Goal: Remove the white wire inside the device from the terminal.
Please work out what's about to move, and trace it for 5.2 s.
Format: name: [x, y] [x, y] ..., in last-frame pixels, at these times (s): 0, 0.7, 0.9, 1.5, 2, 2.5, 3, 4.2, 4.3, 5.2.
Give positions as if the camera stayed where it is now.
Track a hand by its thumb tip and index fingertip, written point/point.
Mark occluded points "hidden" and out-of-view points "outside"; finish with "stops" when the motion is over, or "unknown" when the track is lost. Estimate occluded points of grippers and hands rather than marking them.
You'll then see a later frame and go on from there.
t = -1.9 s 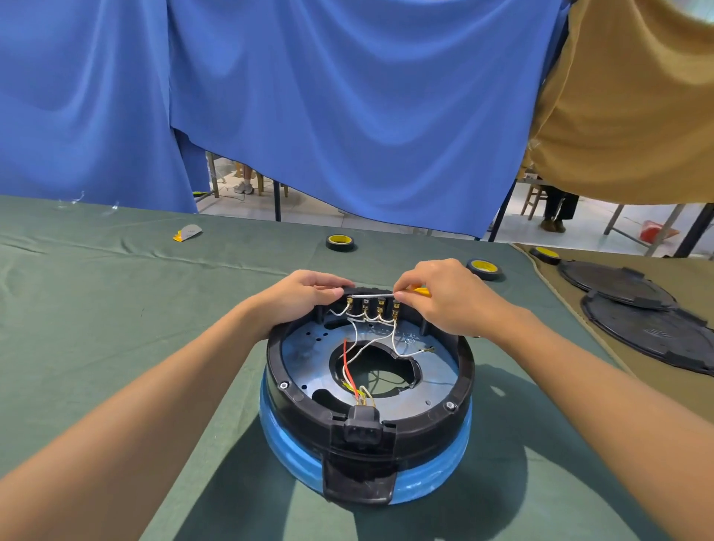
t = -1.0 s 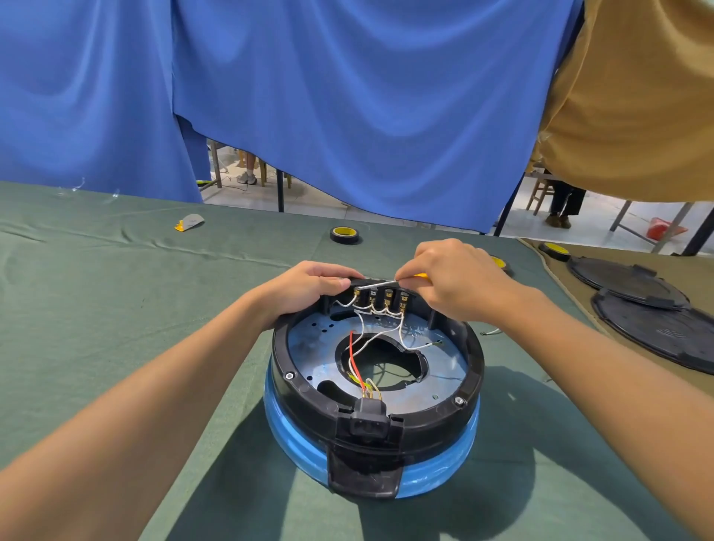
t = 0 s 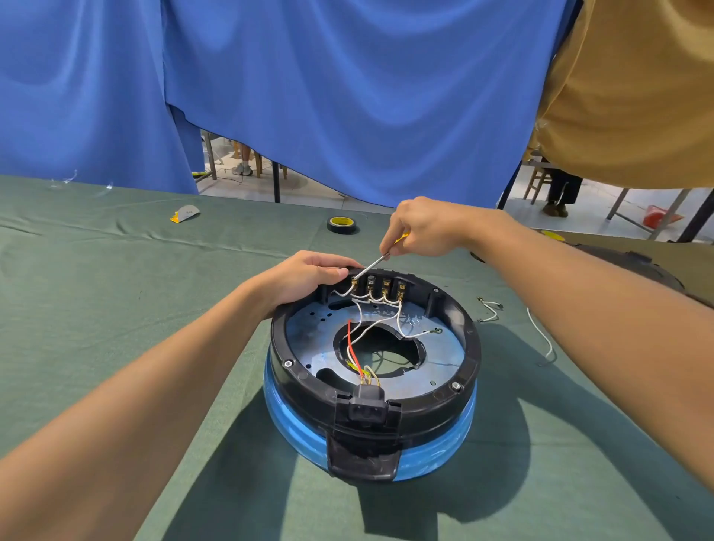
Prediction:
yellow-handled screwdriver: [394, 244] [385, 246] [387, 245] [390, 265] [384, 252] [392, 262] [393, 268] [394, 279] [396, 276] [374, 288]
right hand: [391, 250]/[381, 260] [408, 234]/[399, 257] [389, 244]/[376, 260] [401, 263]/[395, 271] [396, 239]/[368, 256] [399, 256]/[372, 270] [407, 266]/[378, 273] [399, 277]/[371, 273] [385, 277]/[369, 270] [350, 304]/[349, 300]

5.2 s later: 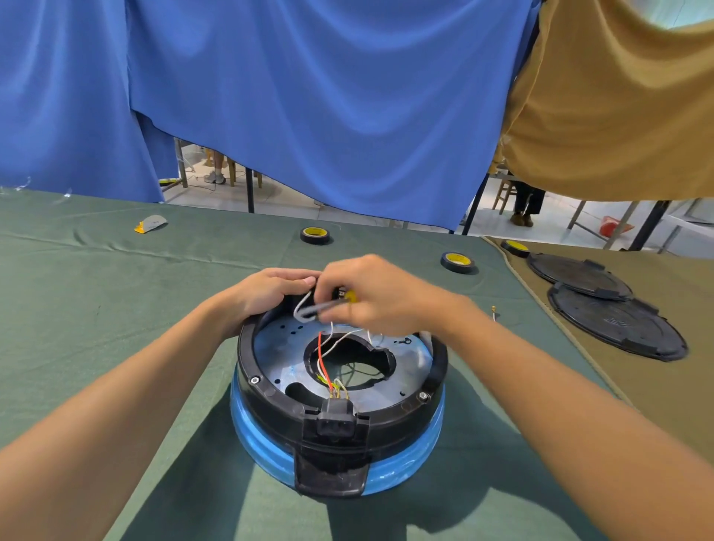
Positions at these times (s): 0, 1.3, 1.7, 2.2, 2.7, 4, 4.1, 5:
yellow-handled screwdriver: [344, 299] [443, 273] [421, 268] [405, 297] [389, 303] [377, 277] [378, 279] [380, 266]
round black and blue appliance base: [340, 376] [336, 382] [324, 384] [311, 391] stops
short white wire: [301, 308] [415, 310] stops
left hand: [314, 285]/[334, 282] [308, 287]/[329, 285] [295, 290]/[316, 285] [284, 284]/[297, 290] [336, 285]/[338, 289] [332, 285]/[339, 281] stops
right hand: [320, 315]/[319, 311] [430, 285]/[440, 291] [424, 273]/[418, 271] [398, 300]/[389, 301] [379, 303]/[371, 302] [374, 283]/[359, 289] [374, 282]/[357, 289] [380, 273]/[364, 281]

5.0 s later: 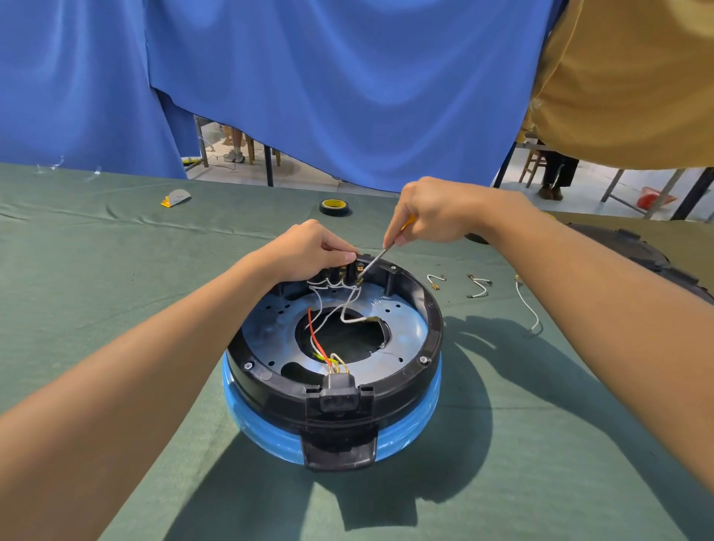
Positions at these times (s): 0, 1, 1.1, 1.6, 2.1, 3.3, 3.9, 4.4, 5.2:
yellow-handled screwdriver: [399, 232] [393, 254] [392, 254] [382, 252] [382, 240] [376, 237] [380, 234] [383, 252] [390, 252]
left hand: [353, 253]/[359, 251] [337, 254]/[344, 255] [338, 253]/[344, 256] [336, 255]/[344, 254] [337, 255]/[335, 253] [336, 256]/[344, 255] stops
right hand: [399, 238]/[383, 247] [392, 250]/[374, 247] [390, 248]/[373, 248] [387, 242]/[366, 251] [387, 234]/[363, 246] [389, 228]/[363, 243] [382, 233]/[364, 243] [395, 258]/[377, 256] [399, 260]/[385, 259]

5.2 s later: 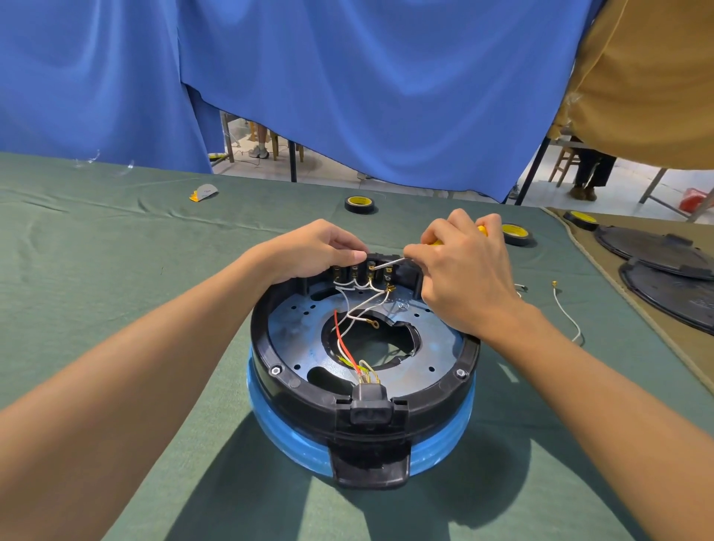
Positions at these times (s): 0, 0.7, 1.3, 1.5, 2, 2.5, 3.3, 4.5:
left hand: [365, 254]/[371, 256] [364, 254]/[371, 255] [364, 253]/[371, 254] [365, 254]/[371, 255] [363, 255]/[373, 255] [361, 256]/[383, 257] [363, 256]/[382, 257] [347, 253]/[351, 254]
right hand: [432, 262]/[416, 261] [434, 254]/[406, 252] [419, 243]/[395, 254] [424, 248]/[396, 253] [416, 245]/[393, 253] [429, 258]/[402, 253] [421, 268]/[400, 262] [410, 263]/[398, 260]

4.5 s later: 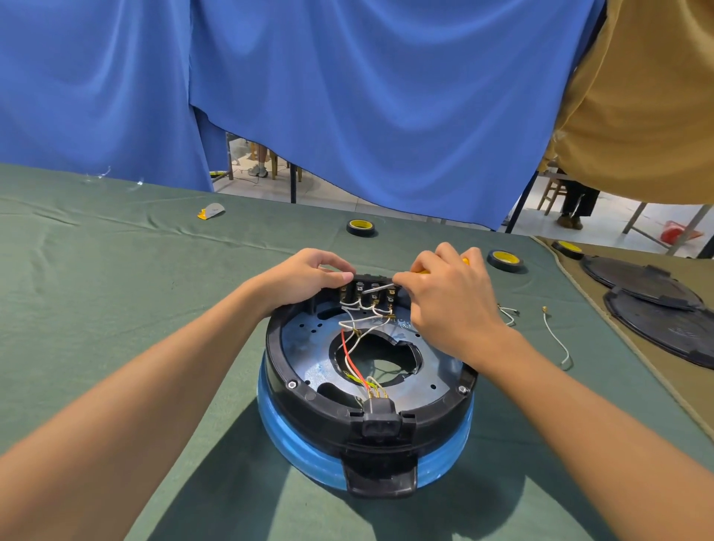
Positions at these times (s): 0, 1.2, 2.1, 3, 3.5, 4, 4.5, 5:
yellow-handled screwdriver: [413, 280] [402, 276] [405, 274] [406, 273] [395, 262] [402, 270] [390, 262] [396, 268]
left hand: [352, 274]/[356, 275] [352, 274]/[335, 273] stops
right hand: [413, 286]/[400, 283] [409, 274]/[387, 278] [409, 283]/[385, 275] [415, 287]/[399, 282] [405, 261]/[379, 272] [412, 271]/[381, 273] [395, 255]/[376, 270] [399, 266]/[373, 273]

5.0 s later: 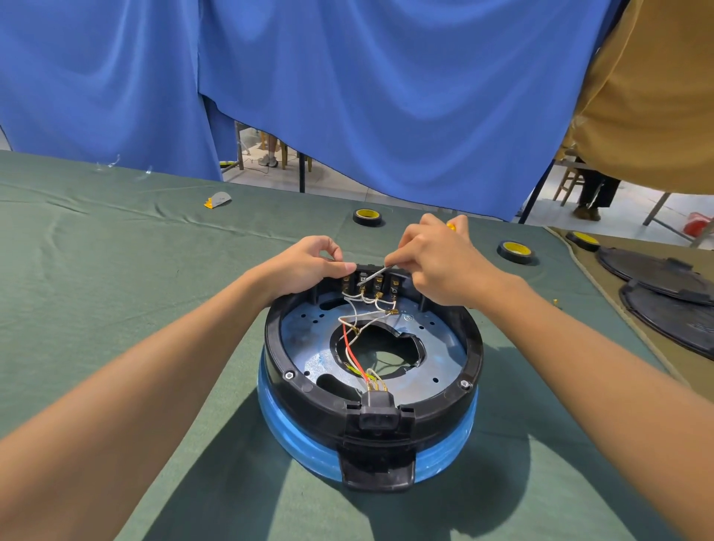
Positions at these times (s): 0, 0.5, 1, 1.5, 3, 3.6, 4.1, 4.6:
yellow-handled screwdriver: [400, 258] [406, 261] [397, 254] [393, 249] [398, 272] [391, 274] [383, 259] [390, 268]
round black and blue appliance base: [371, 369] [372, 369] [372, 369] [371, 368] [385, 379] stops
left hand: [357, 265]/[340, 265] [356, 264]/[341, 264] [356, 264]/[338, 263] [355, 264]/[338, 263] [345, 271]/[339, 269] [341, 273]/[338, 276] [343, 271]/[326, 278] [342, 271]/[327, 276]
right hand: [404, 256]/[377, 262] [408, 259]/[385, 266] [408, 248]/[381, 262] [393, 244]/[377, 258] [396, 265]/[378, 267] [398, 276]/[384, 274] [388, 251]/[368, 266] [393, 264]/[373, 268]

